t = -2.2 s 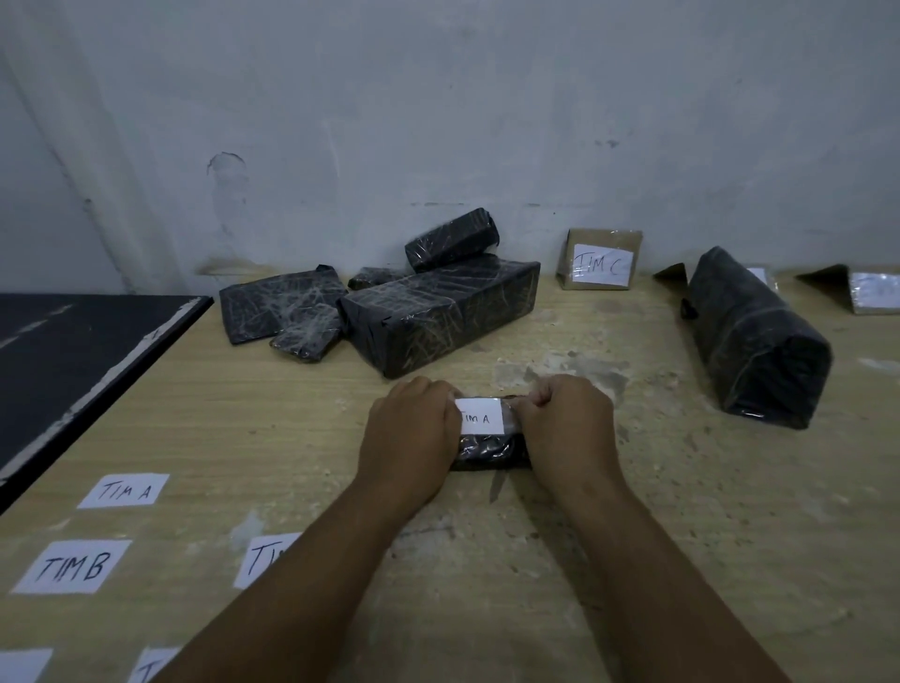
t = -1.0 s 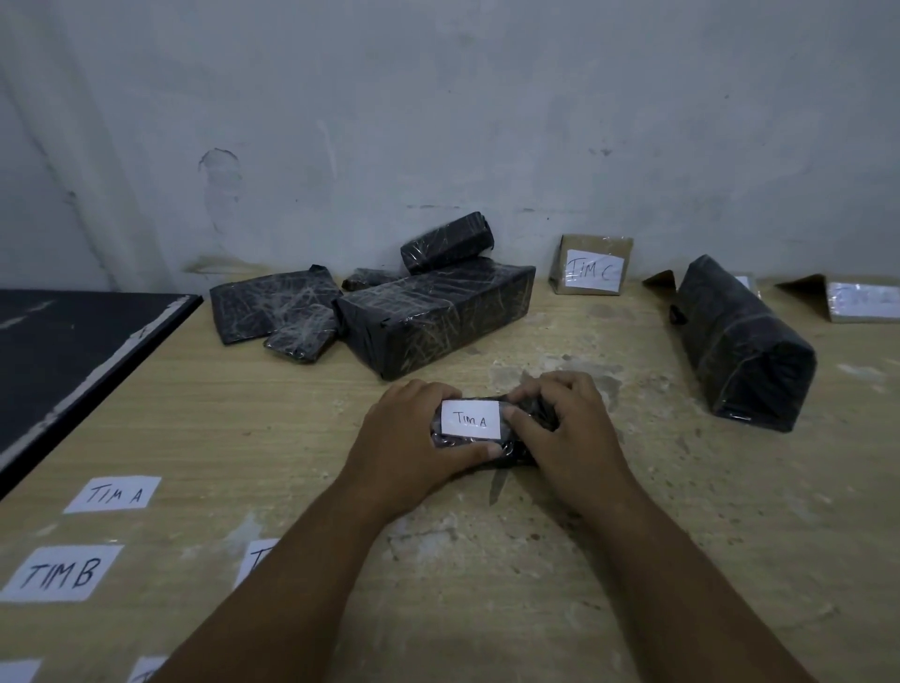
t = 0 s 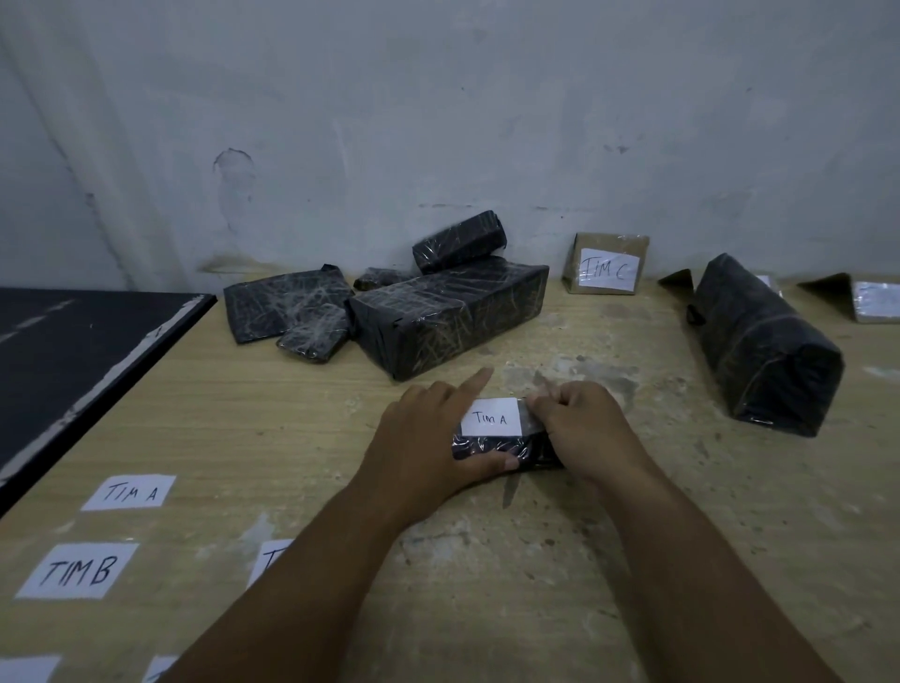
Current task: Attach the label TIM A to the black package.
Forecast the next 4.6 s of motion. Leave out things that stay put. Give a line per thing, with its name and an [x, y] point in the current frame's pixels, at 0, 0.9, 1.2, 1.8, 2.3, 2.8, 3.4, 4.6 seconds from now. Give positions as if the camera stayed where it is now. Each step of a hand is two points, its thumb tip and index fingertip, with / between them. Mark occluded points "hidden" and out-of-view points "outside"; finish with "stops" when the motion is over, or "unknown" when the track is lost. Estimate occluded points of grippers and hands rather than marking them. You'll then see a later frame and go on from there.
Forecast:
left hand: [518, 460]/[488, 361] [514, 455]/[475, 383] [517, 457]/[474, 379] [509, 442]/[476, 366] [476, 418]/[467, 397] [442, 394]/[462, 407] [429, 394]/[449, 394] [491, 446]/[471, 390]
right hand: [538, 392]/[549, 427] [511, 461]/[505, 394] [534, 464]/[529, 387] [537, 490]/[529, 399] [540, 484]/[522, 421] [520, 469]/[525, 401] [521, 462]/[535, 408] [513, 396]/[537, 369]

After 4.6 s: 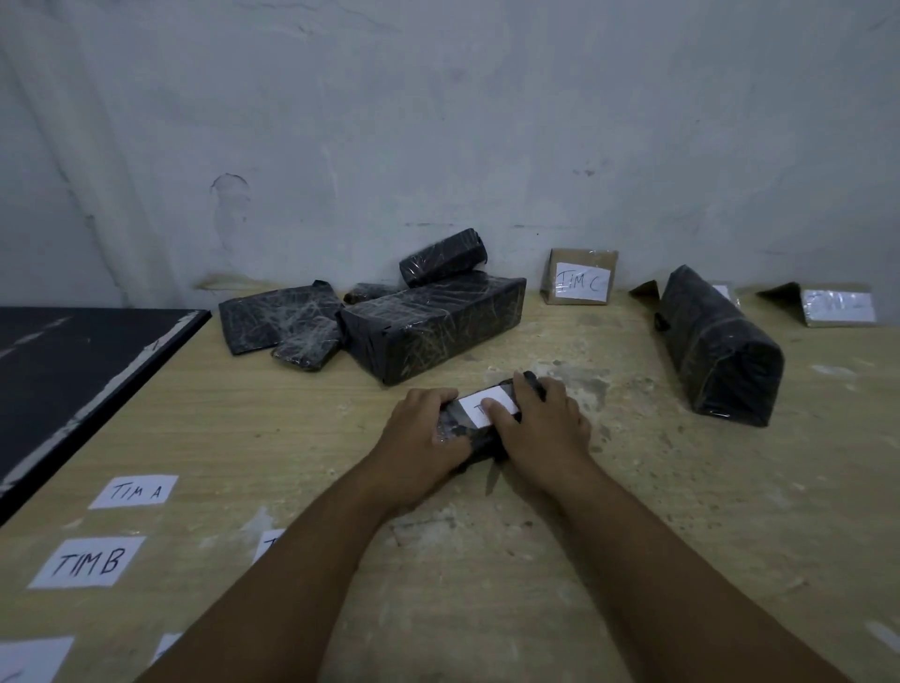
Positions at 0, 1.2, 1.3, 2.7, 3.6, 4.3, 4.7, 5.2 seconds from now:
long narrow black package: [487, 418] [516, 424] [535, 419] [613, 343] stops
white TIM A label: [485, 406] [504, 401] [523, 397] [627, 332] stops
small flat black package: [309, 342] [309, 342] [309, 342] [309, 342] [305, 332] [276, 379] [318, 443] [373, 458]
left hand: [474, 439]/[455, 391] [459, 436]/[458, 404] [448, 427]/[454, 404] [445, 410]/[438, 409] [311, 345]/[289, 344] [272, 409]/[260, 377] [295, 479]/[309, 422] [228, 458]/[239, 441]
right hand: [494, 395]/[516, 371] [471, 410]/[509, 382] [500, 413]/[511, 387] [523, 371]/[552, 352] [395, 407]/[410, 388] [395, 407]/[413, 379] [406, 404]/[406, 409] [388, 440]/[397, 434]

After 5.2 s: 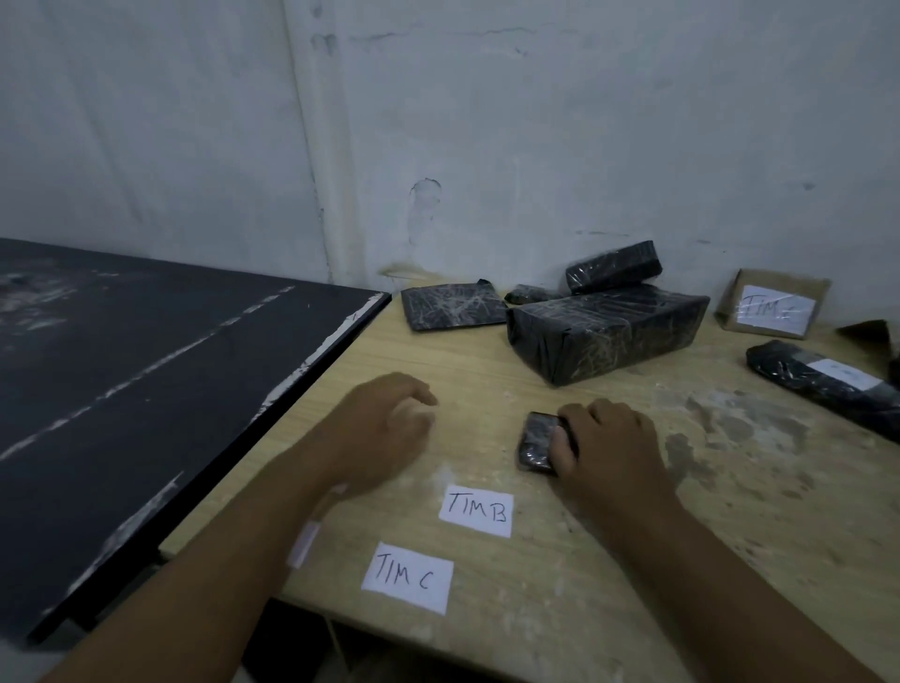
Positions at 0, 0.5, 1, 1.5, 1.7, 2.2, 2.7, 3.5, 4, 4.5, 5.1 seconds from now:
small flat black package: [554, 444] [575, 444] [575, 444] [575, 444] [575, 444] [575, 444] [575, 444] [575, 444] [575, 444] [575, 444] [580, 454]
white TIM A label: [347, 426] [347, 426] [347, 426] [347, 426] [347, 426] [345, 427] [335, 385] [487, 376] [575, 419] [578, 436] [578, 442]
left hand: [430, 416]/[434, 404] [299, 394]/[303, 412] [296, 390]/[300, 413] [297, 388]/[303, 411] [298, 387]/[302, 412] [304, 393]/[313, 396] [309, 399]/[328, 409] [464, 348]/[472, 381] [546, 413]/[537, 415] [557, 416]/[545, 438] [556, 430]/[536, 448]
right hand: [561, 432]/[564, 429] [391, 418]/[388, 427] [391, 414]/[394, 425] [372, 403]/[382, 417] [385, 416]/[399, 419] [369, 407]/[378, 423] [341, 361]/[339, 371] [518, 365]/[524, 355] [606, 430]/[617, 425] [603, 439]/[614, 446] [602, 442]/[616, 448]

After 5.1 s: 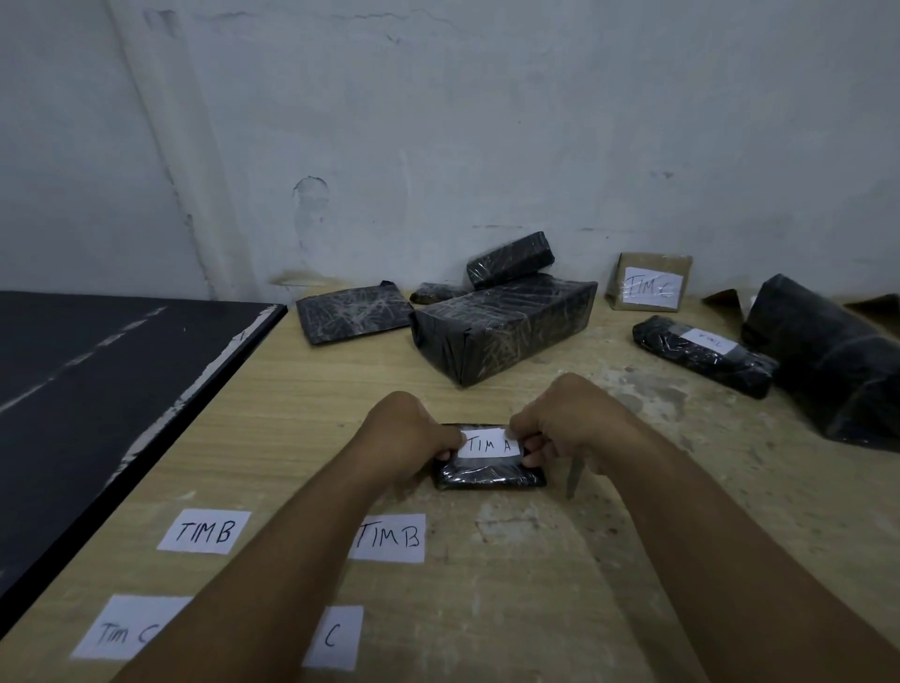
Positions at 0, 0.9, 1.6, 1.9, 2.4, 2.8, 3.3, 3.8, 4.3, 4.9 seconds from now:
small flat black package: [488, 459] [489, 457] [505, 418] [507, 415] [518, 419] [511, 417] [509, 418] [504, 419] stops
white TIM A label: [488, 444] [488, 442] [503, 412] [507, 412] [513, 416] [509, 414] [509, 413] [505, 414] stops
left hand: [465, 436]/[446, 458] [458, 419]/[427, 454] [469, 390]/[472, 403] [468, 393]/[472, 399] [475, 396]/[482, 401] [499, 400]/[479, 398] [490, 397]/[481, 399] [496, 429]/[480, 395] [468, 391]/[486, 402] [489, 430]/[497, 403]
right hand: [510, 440]/[524, 444] [510, 436]/[547, 453] [538, 392]/[535, 390] [551, 381]/[540, 380] [524, 394]/[530, 390] [542, 386]/[522, 386] [542, 384]/[522, 390] [503, 399]/[516, 391] [533, 387]/[516, 387] [496, 413]/[510, 393]

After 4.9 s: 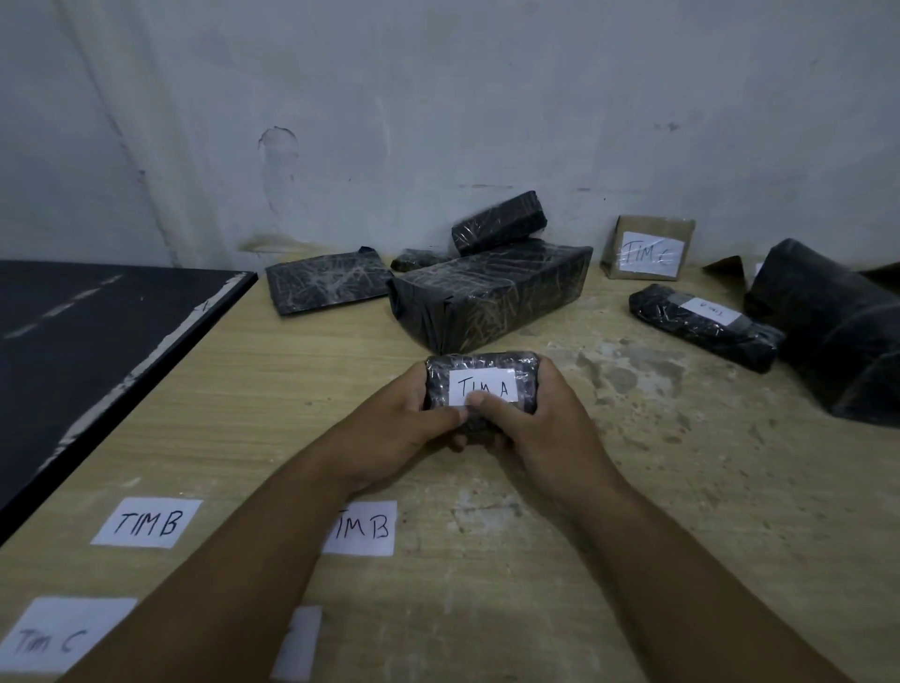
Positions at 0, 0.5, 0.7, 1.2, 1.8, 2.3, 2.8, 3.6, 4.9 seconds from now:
small flat black package: [482, 391] [479, 384] [477, 385] [478, 392] [485, 392] [484, 393] [521, 394] [507, 402] [778, 396]
white TIM A label: [482, 386] [477, 377] [479, 378] [482, 384] [484, 386] [484, 385] [525, 386] [502, 393] [784, 389]
left hand: [468, 409]/[478, 378] [455, 394]/[473, 369] [458, 394]/[473, 370] [469, 364]/[476, 388] [463, 363]/[469, 400] [460, 361]/[465, 403] [471, 403]/[477, 380] [459, 385]/[483, 385] [469, 395]/[473, 405]
right hand: [476, 389]/[492, 367] [499, 384]/[484, 374] [518, 361]/[489, 374] [521, 351]/[496, 385] [507, 357]/[500, 378] [517, 358]/[500, 379] [572, 351]/[551, 369] [513, 375]/[524, 375] [540, 388]/[538, 410]

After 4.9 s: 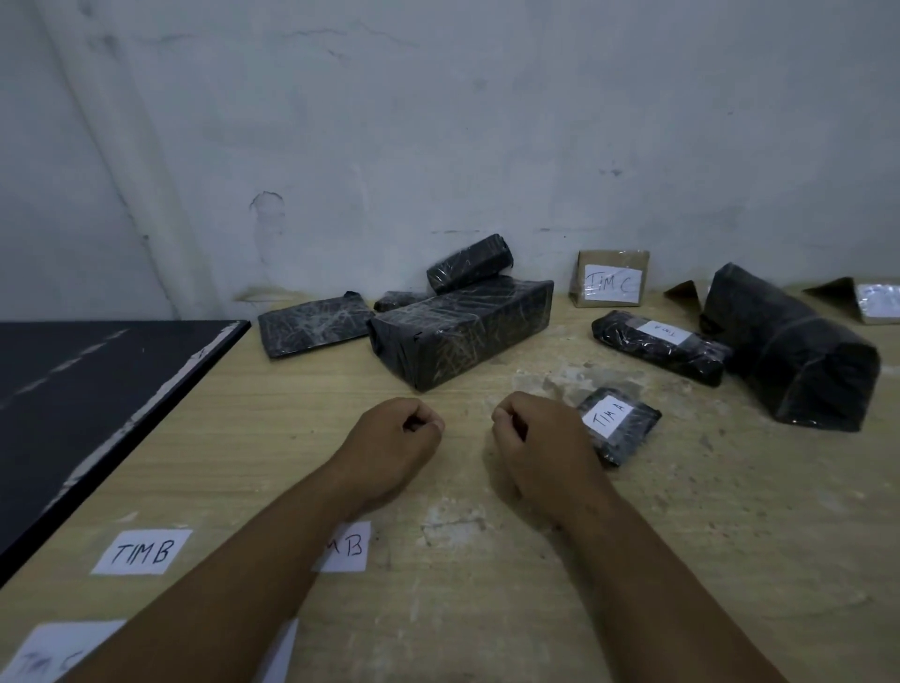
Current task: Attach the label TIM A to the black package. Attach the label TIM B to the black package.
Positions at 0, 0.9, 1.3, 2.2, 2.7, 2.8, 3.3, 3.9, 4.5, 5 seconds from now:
large black wrapped box: [461, 330] [461, 330] [461, 330] [459, 329] [452, 318] [449, 322] [434, 365] [406, 386] stops
left hand: [439, 421]/[443, 430] [380, 385]/[370, 409] [383, 386]/[381, 396] [389, 318]/[375, 359] [369, 312]/[385, 335] [358, 316]/[382, 340] [350, 340]/[366, 344] [314, 391]/[318, 377] [310, 397]/[300, 375] [315, 400]/[296, 372]
right hand: [500, 410]/[500, 431] [571, 401]/[624, 393] [583, 388]/[623, 382] [533, 280]/[565, 287] [513, 331]/[548, 305] [503, 347]/[544, 311] [509, 389]/[531, 388] [500, 420]/[522, 413] [367, 517]/[367, 521] [364, 515]/[375, 523]

